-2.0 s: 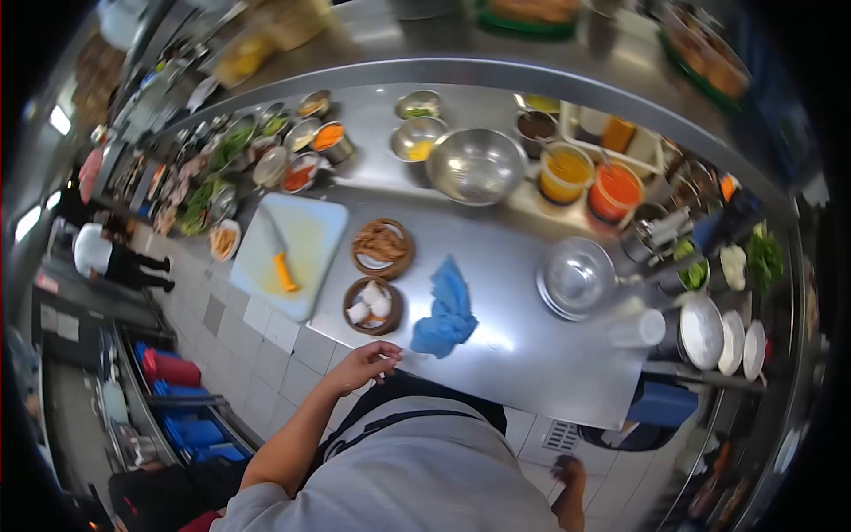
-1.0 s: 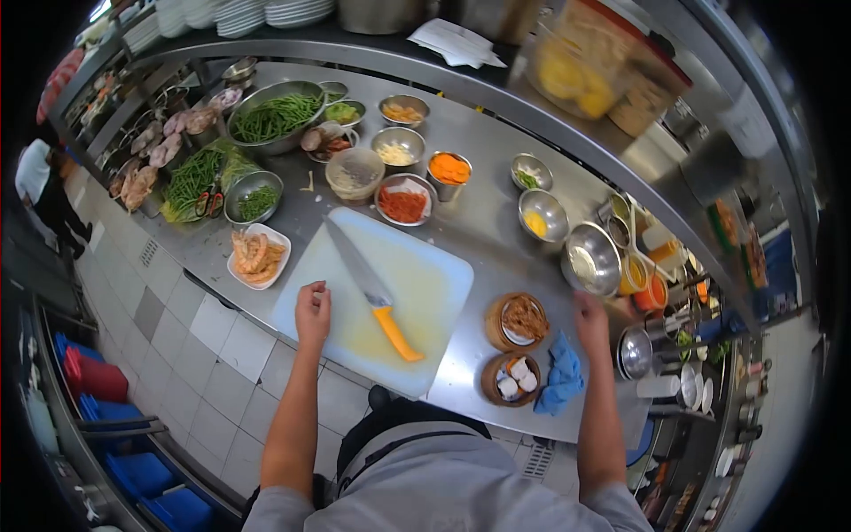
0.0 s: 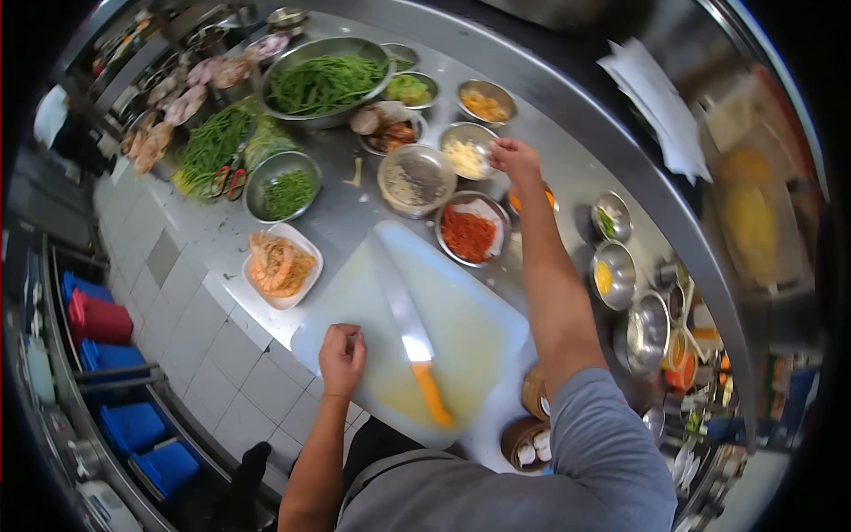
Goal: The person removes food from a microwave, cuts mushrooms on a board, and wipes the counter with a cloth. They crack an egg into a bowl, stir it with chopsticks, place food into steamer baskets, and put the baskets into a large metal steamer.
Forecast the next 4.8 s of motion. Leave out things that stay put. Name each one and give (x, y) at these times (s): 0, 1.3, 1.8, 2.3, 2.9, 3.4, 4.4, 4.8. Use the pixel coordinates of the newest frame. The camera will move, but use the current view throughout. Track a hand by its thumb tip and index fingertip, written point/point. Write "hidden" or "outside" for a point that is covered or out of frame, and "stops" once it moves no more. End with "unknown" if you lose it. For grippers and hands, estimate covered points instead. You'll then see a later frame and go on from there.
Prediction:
pinch of red chili strips: hidden hidden hidden hidden hidden (481, 215) (573, 408) hidden
left hand: (360, 333)/(357, 329) (365, 342)/(366, 338) (362, 339)/(362, 337) (357, 337)/(356, 336) (362, 340)/(361, 339) (362, 343)/(362, 342) (364, 343)/(364, 337) (511, 425)/(523, 405)
right hand: (492, 148)/(491, 144) (585, 426)/(583, 420) (568, 263)/(562, 258) (475, 194)/(472, 185) (480, 236)/(481, 230) (490, 221)/(493, 212) (589, 415)/(589, 404) (545, 465)/(552, 450)

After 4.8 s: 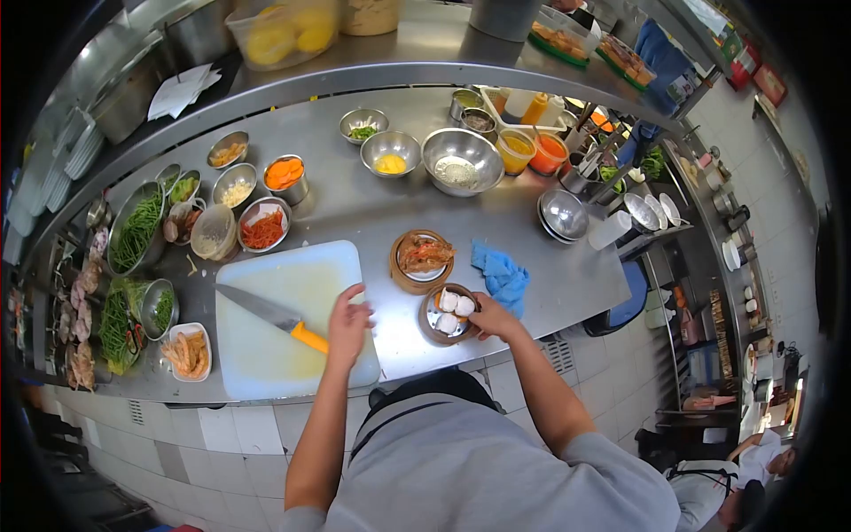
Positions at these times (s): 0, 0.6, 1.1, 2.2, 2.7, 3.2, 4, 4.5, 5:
bamboo steamer basket with brown chicken feet: (422, 259) (422, 269) (436, 343) (657, 338) (703, 276) (705, 226) (662, 138) (620, 85) (579, 55)
bamboo steamer basket with white dumplings: (449, 313) (504, 319) (561, 348) (678, 385) (713, 358) (725, 269) (679, 143) (642, 79) (589, 45)
left hand: (364, 304)/(360, 284) (423, 286)/(399, 270) (441, 364)/(419, 359) (662, 337)/(655, 326) (707, 269)/(701, 264) (710, 224)/(703, 220) (669, 138)/(662, 136) (625, 83)/(619, 83) (581, 51)/(576, 52)
right hand: (466, 314)/(466, 300) (527, 312)/(518, 293) (579, 349)/(575, 334) (681, 394)/(679, 389) (715, 368)/(713, 366) (725, 276)/(723, 273) (679, 147)/(675, 144) (644, 83)/(639, 82) (593, 49)/(591, 49)

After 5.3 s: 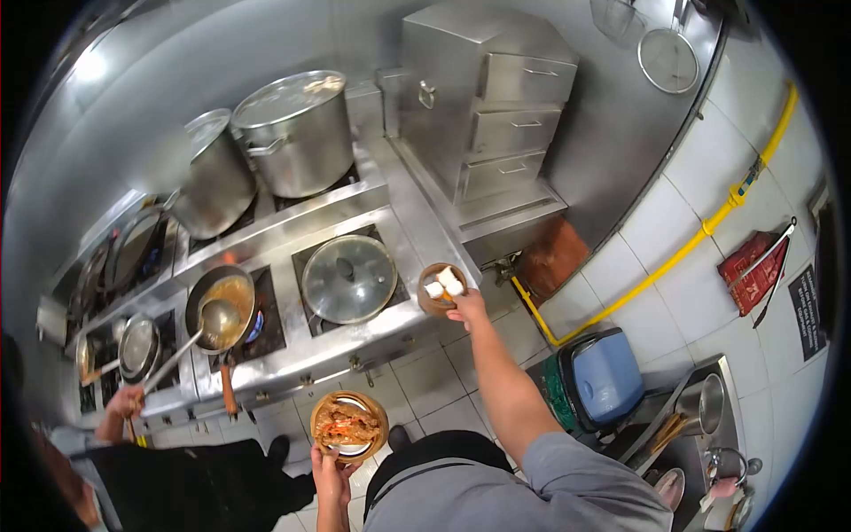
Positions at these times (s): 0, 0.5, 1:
bamboo steamer basket with brown chicken feet: (348, 426) (415, 320) (487, 213)
bamboo steamer basket with white dumplings: (443, 287) (448, 244) hidden
left hand: (335, 449)/(328, 434) (406, 339)/(394, 331) (479, 224)/(468, 218)
right hand: (457, 291)/(458, 288) (507, 218)/(515, 218) (532, 164)/(524, 168)

